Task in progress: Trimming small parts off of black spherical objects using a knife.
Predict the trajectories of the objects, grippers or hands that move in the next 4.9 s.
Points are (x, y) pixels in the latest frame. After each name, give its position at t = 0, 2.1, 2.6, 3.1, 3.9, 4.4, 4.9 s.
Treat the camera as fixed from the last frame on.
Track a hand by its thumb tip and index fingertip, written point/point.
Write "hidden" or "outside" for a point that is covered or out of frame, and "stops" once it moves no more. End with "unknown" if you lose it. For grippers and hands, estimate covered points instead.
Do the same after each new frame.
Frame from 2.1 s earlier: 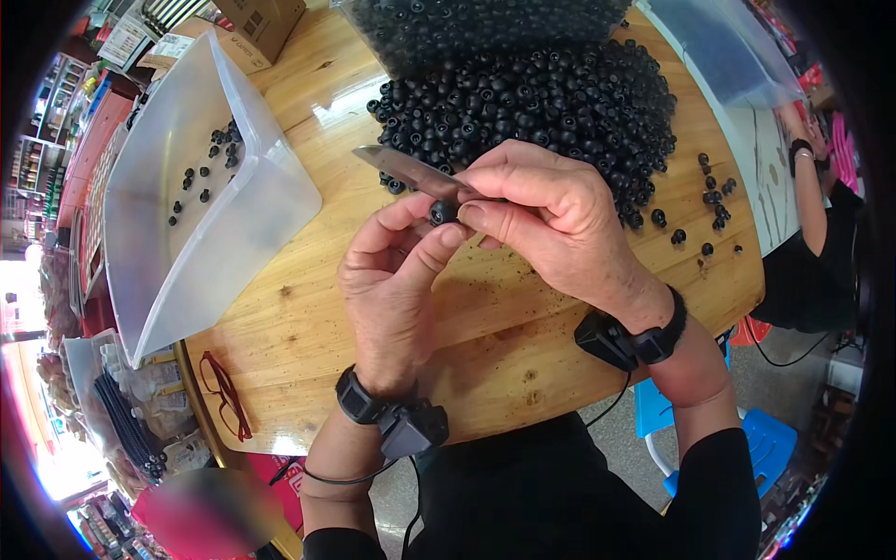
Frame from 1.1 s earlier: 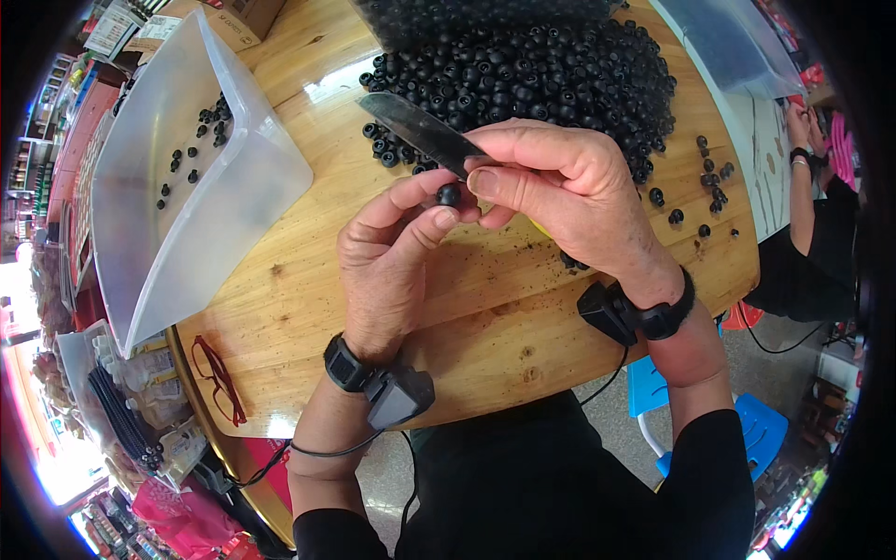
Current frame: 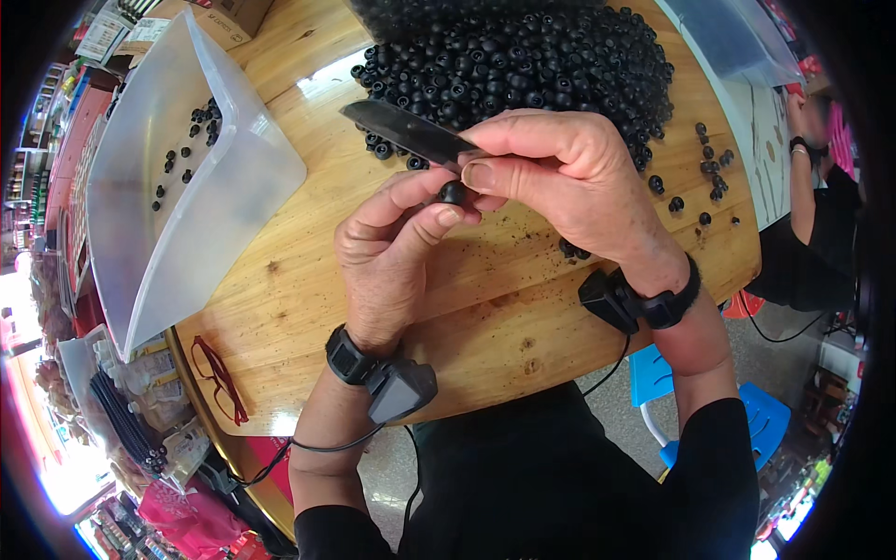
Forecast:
yellow-handled knife: (473, 154) (493, 180) (462, 164) (452, 162) (510, 118) (510, 115) (505, 126)
black plastic bead: (452, 193) (437, 174) (435, 172) (416, 166) (162, 110) hidden hidden
left hand: (453, 212)/(450, 171) (430, 187)/(443, 152) (429, 185)/(432, 154) (411, 177)/(414, 142) (165, 125)/(135, 94) (416, 175)/(395, 176) (411, 173)/(404, 164)
right hand: (472, 174)/(454, 156) (487, 186)/(467, 147) (461, 176)/(440, 145) (446, 168)/(422, 135) (505, 107)/(482, 82) (505, 105)/(483, 84) (497, 117)/(471, 101)

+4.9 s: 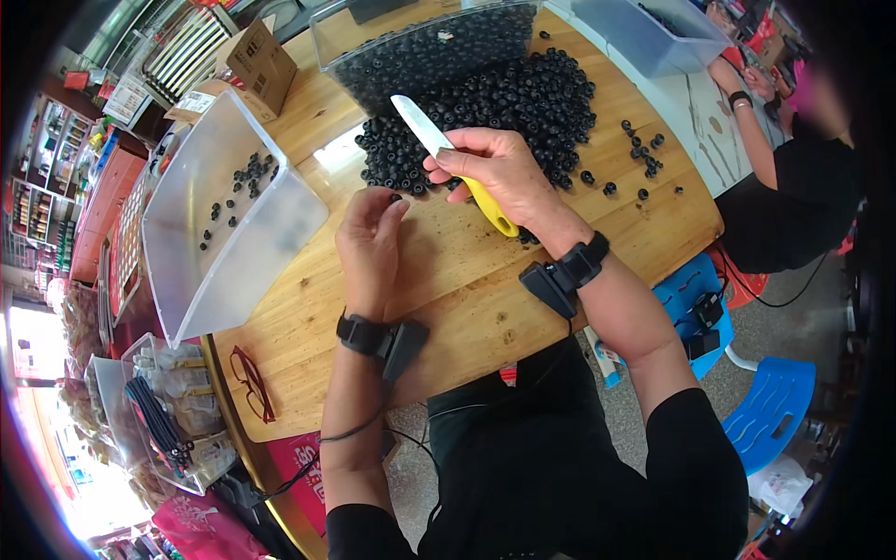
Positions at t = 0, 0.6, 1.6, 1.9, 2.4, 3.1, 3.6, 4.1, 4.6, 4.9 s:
yellow-handled knife: (451, 160) (428, 191) (423, 195) (420, 198) (430, 188) stops
black plastic bead: (396, 200) (397, 206) (409, 208) stops
left hand: (401, 206)/(395, 201) (403, 218)/(394, 196) (409, 220)/(402, 195) (411, 219)/(401, 196) (413, 217)/(412, 193) (415, 221)/(415, 197) stops
right hand: (442, 153)/(429, 148) (427, 198)/(411, 189) (422, 205)/(407, 188) (421, 209)/(405, 192) (429, 193)/(416, 179) (427, 196)/(414, 183) (429, 196)/(416, 183) (428, 204)/(412, 189) (426, 199)/(414, 187) (429, 195)/(414, 182)

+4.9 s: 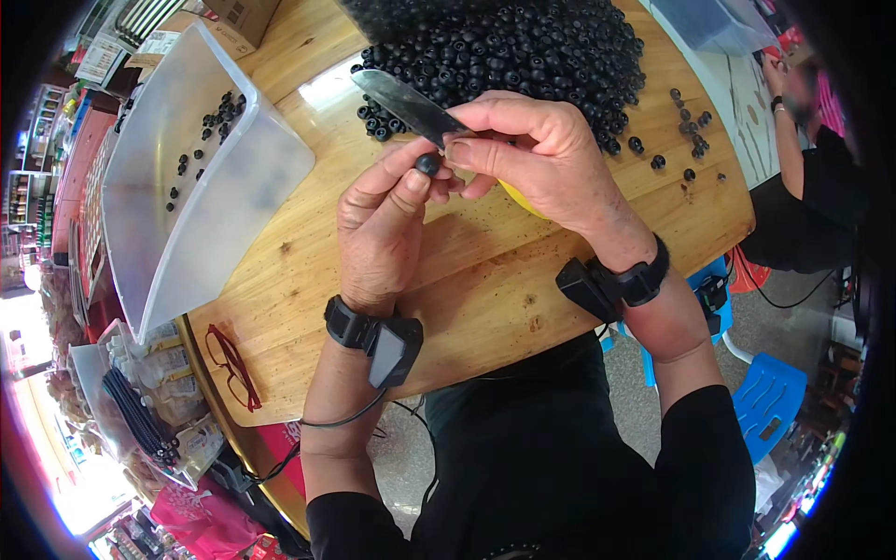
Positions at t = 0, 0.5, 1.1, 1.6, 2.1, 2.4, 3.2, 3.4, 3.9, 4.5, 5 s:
yellow-handled knife: (459, 137) (483, 117) (483, 103) (469, 119) (451, 147) (450, 142) (458, 140) (455, 149) (456, 139) (453, 145) (460, 132)
black plastic bead: (427, 165) (205, 110) hidden hidden hidden hidden hidden hidden hidden hidden hidden
left hand: (424, 179)/(429, 139) (217, 128)/(183, 92) (433, 149)/(435, 131) (425, 176)/(419, 152) (441, 182)/(425, 156) (440, 184)/(428, 160) (435, 179)/(434, 155) (429, 176)/(427, 149) (430, 176)/(434, 152) (430, 178)/(435, 160) (423, 180)/(434, 152)
right hand: (458, 145)/(436, 125) (474, 124)/(455, 99) (479, 104)/(460, 84) (466, 129)/(447, 106) (454, 162)/(435, 142) (455, 156)/(436, 138) (459, 150)/(440, 135) (455, 158)/(434, 139) (455, 151)/(435, 137) (451, 152)/(437, 137) (459, 141)/(439, 122)

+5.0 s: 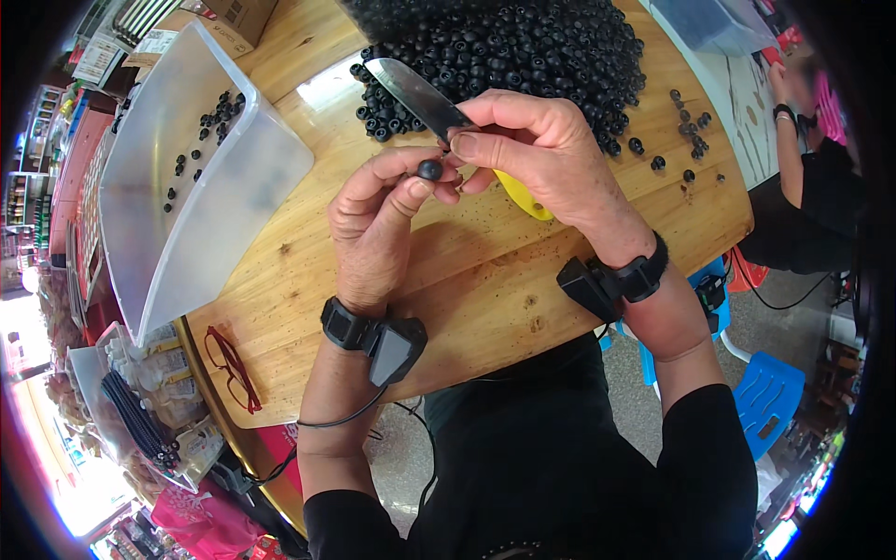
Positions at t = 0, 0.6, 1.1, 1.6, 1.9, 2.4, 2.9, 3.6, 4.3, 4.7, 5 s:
yellow-handled knife: (462, 133) (465, 126) (482, 112) (474, 112) (472, 120) (460, 136) (453, 156) (452, 155) (449, 153) (459, 135) (460, 132)
black plastic bead: (449, 149) (449, 149) (449, 149) (437, 154) (429, 158) (429, 165) (430, 171) stops
left hand: (425, 181)/(436, 154) (424, 194)/(419, 166) (228, 111)/(194, 88) (450, 154)/(442, 142) (431, 173)/(427, 143) (432, 184)/(426, 148) (430, 185)/(427, 156) (424, 182)/(424, 155) (430, 182)/(431, 153) (427, 186)/(433, 148) (429, 191)/(434, 149)
right hand: (461, 143)/(441, 123) (462, 135)/(442, 117) (471, 118)/(452, 100) (469, 116)/(451, 99) (467, 130)/(449, 113) (458, 148)/(441, 132) (450, 167)/(427, 151) (446, 164)/(429, 151) (448, 158)/(433, 144) (457, 144)/(438, 128) (460, 142)/(439, 121)

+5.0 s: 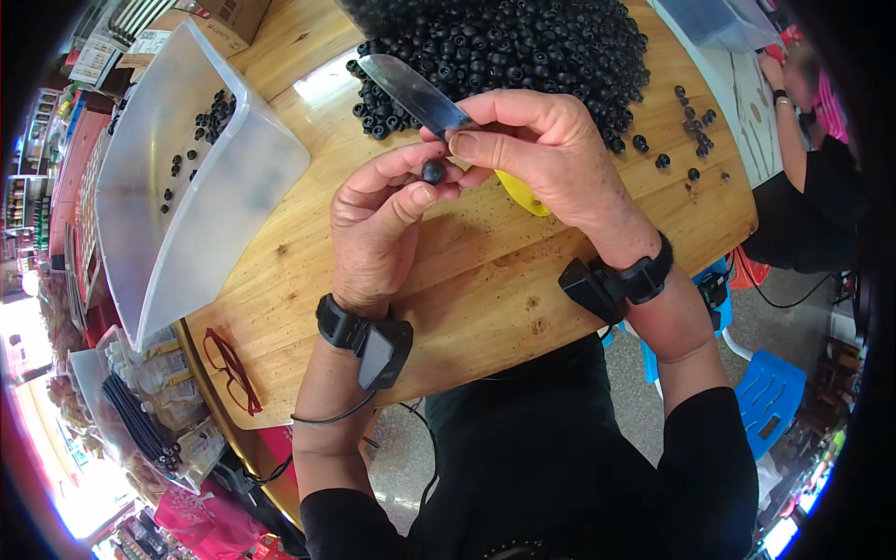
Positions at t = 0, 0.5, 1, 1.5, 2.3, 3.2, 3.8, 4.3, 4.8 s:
yellow-handled knife: (461, 130) (450, 154) (460, 144) (457, 137) (459, 132) (589, 36) (486, 97) (465, 142) (457, 155)
black plastic bead: hidden hidden hidden hidden hidden hidden (439, 150) (414, 175) (418, 177)
left hand: (428, 191)/(433, 148) (432, 184)/(426, 153) (437, 189)/(434, 155) (440, 188)/(439, 151) (414, 190)/(409, 149) (513, 160)/(515, 142) (435, 160)/(449, 130) (418, 189)/(406, 147) (424, 192)/(412, 161)
right hand: (460, 141)/(438, 119) (445, 166)/(430, 151) (456, 153)/(439, 138) (455, 147)/(441, 131) (457, 141)/(437, 127) (593, 28)/(577, 3) (481, 98)/(463, 85) (460, 151)/(445, 132) (458, 164)/(442, 147)

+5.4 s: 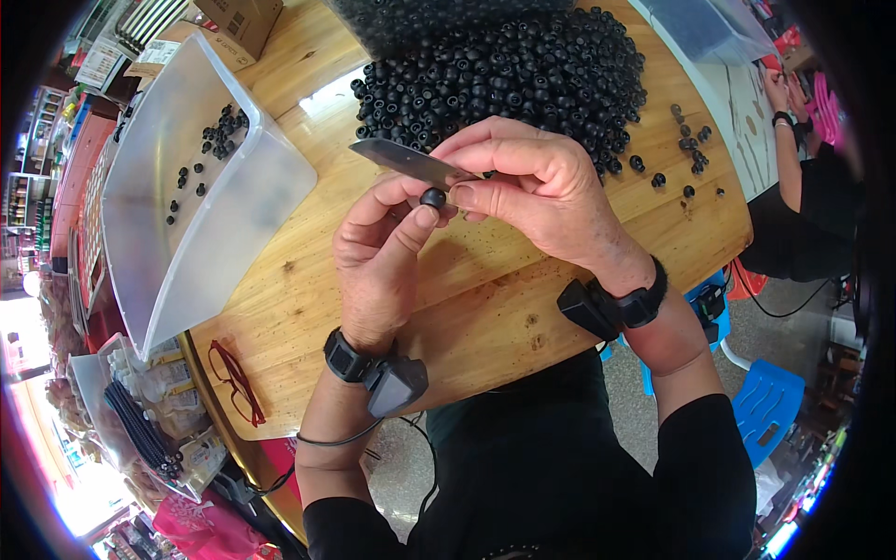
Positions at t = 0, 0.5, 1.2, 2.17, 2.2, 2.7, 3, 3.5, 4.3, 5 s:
yellow-handled knife: (465, 179) (458, 180) (456, 186) (461, 174) (462, 176) (457, 173) (462, 168) (471, 148) (473, 140) (461, 180)
black plastic bead: (433, 199) (432, 203) (433, 200) (437, 198) (438, 197) (436, 200) (432, 201) (328, 185) hidden hidden
left hand: (432, 214)/(428, 184) (437, 216)/(429, 181) (431, 212)/(440, 185) (432, 212)/(440, 183) (431, 211)/(441, 182) (430, 215)/(436, 181) (427, 217)/(439, 174) (335, 198)/(314, 154) (428, 211)/(424, 182) (421, 215)/(419, 183)
right hand: (457, 189)/(442, 172) (453, 191)/(438, 175) (455, 197)/(436, 177) (458, 185)/(444, 172) (459, 186)/(445, 173) (456, 180)/(443, 165) (460, 177)/(439, 158) (468, 162)/(447, 138) (468, 150)/(449, 128) (456, 190)/(437, 170)

